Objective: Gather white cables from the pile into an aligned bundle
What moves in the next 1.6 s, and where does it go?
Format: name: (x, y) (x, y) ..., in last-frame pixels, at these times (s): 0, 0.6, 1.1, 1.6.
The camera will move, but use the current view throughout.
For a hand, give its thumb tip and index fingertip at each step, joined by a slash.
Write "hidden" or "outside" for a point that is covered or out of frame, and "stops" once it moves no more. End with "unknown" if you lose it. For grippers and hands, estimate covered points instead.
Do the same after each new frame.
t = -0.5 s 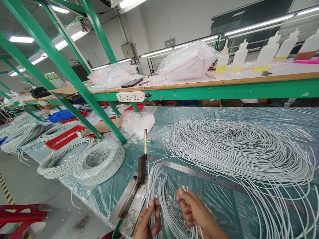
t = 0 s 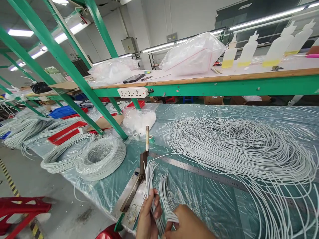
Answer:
bundle of cut white cables: (160, 211) (170, 220) (171, 217) (172, 215)
left hand: (154, 190)/(158, 192) (174, 179)/(169, 184) (153, 203)/(153, 203) (156, 202)/(155, 205)
right hand: (170, 236)/(171, 225) (182, 204)/(186, 205) (183, 205)/(189, 206) (183, 203)/(189, 208)

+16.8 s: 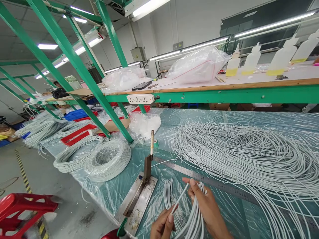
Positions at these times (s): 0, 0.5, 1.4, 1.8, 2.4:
bundle of cut white cables: (193, 219) (182, 204) outside hidden hidden
right hand: (189, 179)/(184, 186) (174, 166)/(176, 185) unknown

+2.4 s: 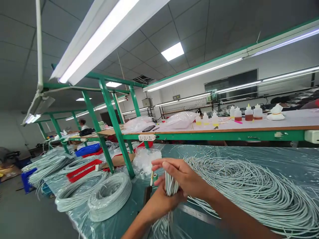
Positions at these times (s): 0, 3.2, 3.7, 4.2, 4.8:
bundle of cut white cables: (168, 202) outside outside outside outside
left hand: (188, 191)/(182, 191) (169, 222)/(168, 218) outside outside outside

